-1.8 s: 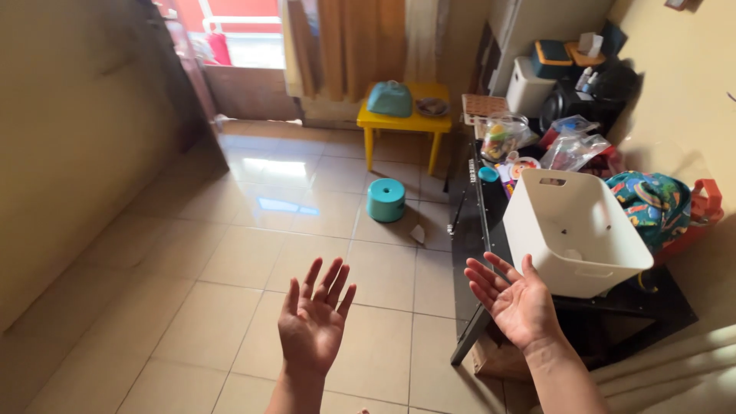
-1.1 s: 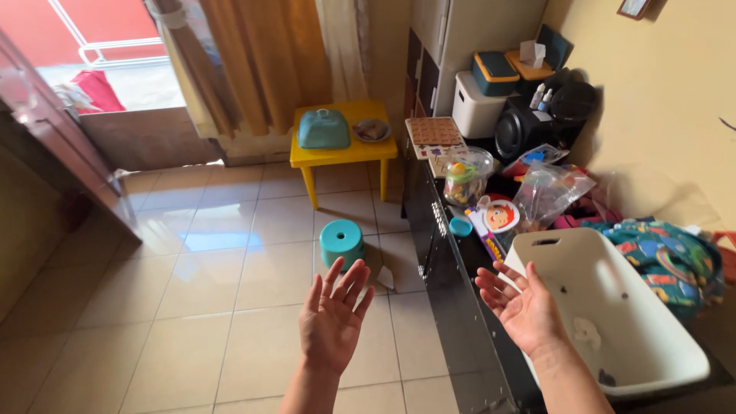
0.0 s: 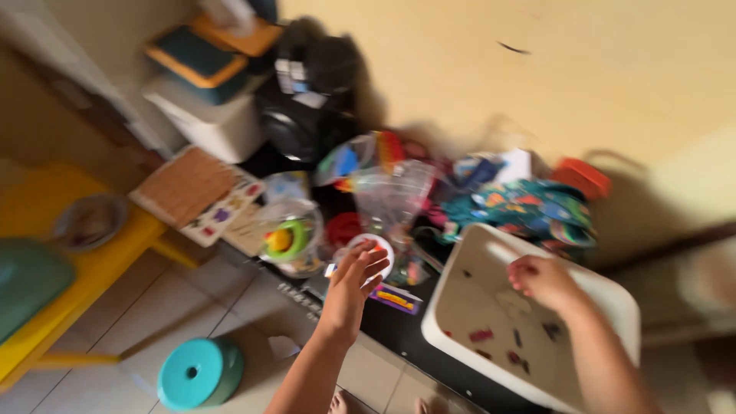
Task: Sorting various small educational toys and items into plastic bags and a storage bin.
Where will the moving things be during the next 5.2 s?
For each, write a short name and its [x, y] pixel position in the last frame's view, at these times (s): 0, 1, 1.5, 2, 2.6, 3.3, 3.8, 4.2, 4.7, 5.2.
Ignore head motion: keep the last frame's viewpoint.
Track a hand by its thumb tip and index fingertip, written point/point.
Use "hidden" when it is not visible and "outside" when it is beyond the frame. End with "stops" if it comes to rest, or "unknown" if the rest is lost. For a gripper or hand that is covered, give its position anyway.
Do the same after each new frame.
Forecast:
small pink plastic toy: [481, 336] [481, 336] [481, 336] [481, 336] [481, 336] [481, 336] [491, 339] [499, 334] [510, 327] [523, 319]
left hand: [362, 256]/[375, 246] [457, 335]/[457, 328] [452, 340]/[453, 333] [459, 356]/[455, 348] [491, 313]/[478, 309] [489, 338]/[470, 331] [489, 364]/[479, 329] [466, 359]/[466, 359] [489, 345]/[491, 342] [527, 324]/[527, 333]
right hand: [516, 274]/[510, 274] [544, 334]/[545, 318] [530, 342]/[531, 336] [525, 347]/[529, 345] [519, 344]/[519, 344] [509, 357]/[524, 362] [528, 364]/[531, 362] [523, 377]/[519, 378] [536, 411]/[545, 394] [523, 398]/[527, 396]

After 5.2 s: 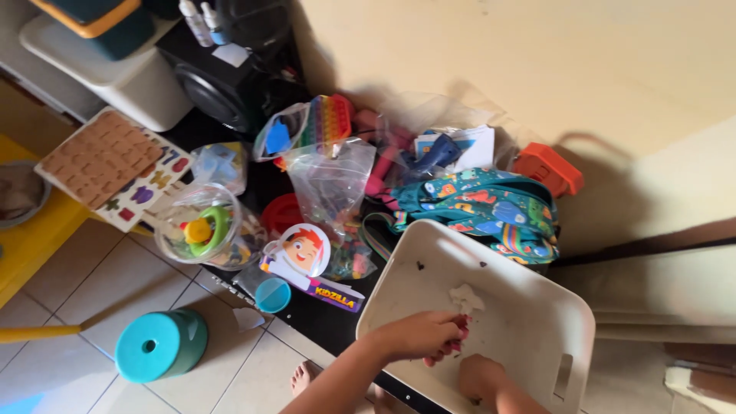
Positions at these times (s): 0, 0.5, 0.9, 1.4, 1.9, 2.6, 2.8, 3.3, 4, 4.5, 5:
small pink plastic toy: [460, 325] [471, 307] [502, 302] [532, 304] [544, 283] [550, 263] [555, 259] [589, 248] [495, 285] [255, 241] hidden
left hand: [462, 333]/[462, 342] [473, 316]/[476, 324] [506, 310]/[509, 315] [540, 310]/[538, 324] [551, 288]/[553, 297] [560, 271]/[555, 275] [560, 267]/[554, 283] [546, 269]/[546, 280] [447, 296]/[446, 317] [229, 279]/[245, 288] [174, 275]/[196, 272]
right hand: [466, 390]/[472, 386] [477, 392]/[485, 389] [530, 303]/[524, 316] [591, 270]/[584, 289] [522, 247]/[519, 240] [576, 264]/[569, 268] [576, 260]/[566, 264] [595, 245]/[598, 257] [500, 286]/[497, 296] [271, 248]/[277, 256] [224, 215]/[217, 219]

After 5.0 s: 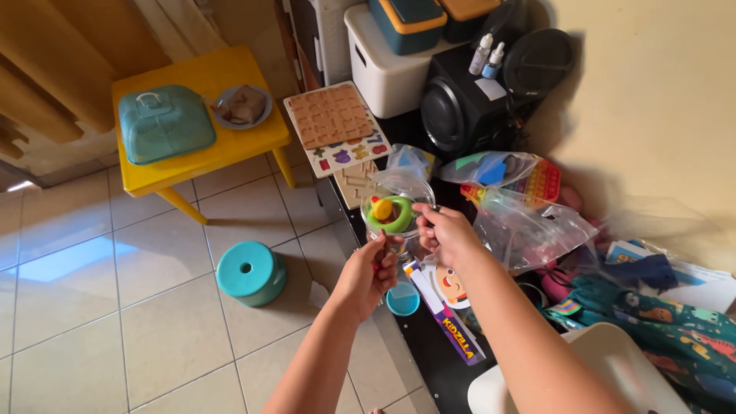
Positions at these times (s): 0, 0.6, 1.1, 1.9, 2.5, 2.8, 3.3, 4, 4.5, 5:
reddish-brown crayon stub: hidden [457, 283] [622, 364] [502, 306] [475, 269] [464, 253] [448, 231] [464, 231] [469, 230] hidden
blue crayon stub: hidden hidden hidden hidden hidden hidden hidden hidden [583, 250] [522, 265]
small red toy piece: hidden hidden outside [472, 268] [411, 205] hidden hidden hidden hidden hidden
clear zip bag of colorful pieces: [523, 236] [523, 236] [523, 236] [523, 236] [523, 236] [523, 236] [514, 244] stops
left hand: [382, 234]/[399, 243] [445, 280]/[460, 289] [602, 350]/[642, 375] [490, 303]/[517, 305] [396, 227]/[396, 223] [401, 228]/[399, 229] [456, 236]/[455, 233] [473, 237]/[472, 235] [473, 236]/[479, 238] [465, 238]/[481, 233]
right hand: [426, 209]/[416, 209] [495, 289]/[488, 304] [656, 395]/outside [527, 344]/[533, 348] [422, 197]/[418, 210] [430, 212]/[416, 216] [571, 210]/[582, 227] [550, 241]/[549, 231] [586, 206]/[555, 220] [535, 243]/[496, 231]

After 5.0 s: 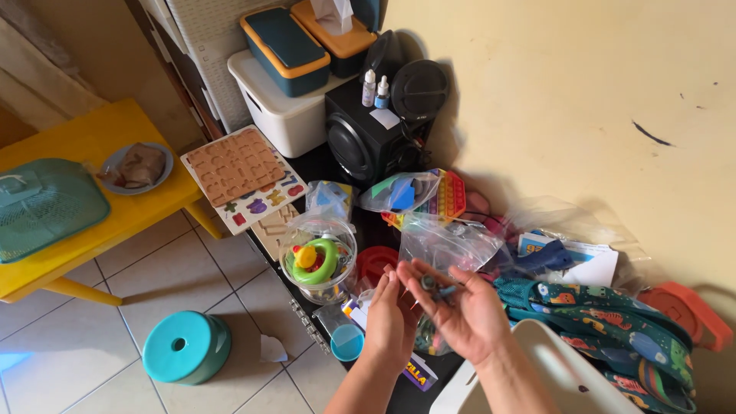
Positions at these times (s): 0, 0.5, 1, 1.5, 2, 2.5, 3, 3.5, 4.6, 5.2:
reddish-brown crayon stub: hidden hidden hidden outside outside [612, 401] outside outside hidden hidden
blue crayon stub: [446, 291] hidden hidden hidden hidden [662, 404] outside outside hidden hidden
dark crayon stub: [451, 300] hidden hidden hidden hidden [672, 409] outside outside hidden hidden
left hand: [391, 275]/[405, 265] [397, 284]/[418, 286] [482, 335]/[496, 339] outside outside [622, 413]/outside outside outside unknown
right hand: [453, 266]/[416, 263] [468, 285]/[454, 275] [555, 340]/[541, 338] [717, 406]/[700, 393] [602, 367]/[602, 363] [671, 388]/[650, 379] outside outside unknown

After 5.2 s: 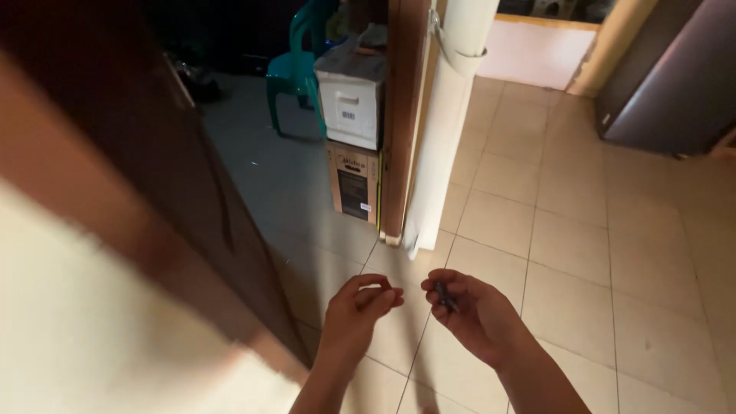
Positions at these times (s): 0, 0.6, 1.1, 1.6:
reddish-brown crayon stub: [397, 292] [362, 134] hidden hidden
blue crayon stub: [440, 292] [394, 138] hidden hidden
left hand: [388, 292]/[386, 281] [364, 134]/[364, 133] [318, 49]/[318, 49] [333, 26]/[332, 27]
right hand: [451, 292]/[434, 278] [402, 141]/[389, 131] [361, 70]/[354, 73] [356, 40]/[354, 42]

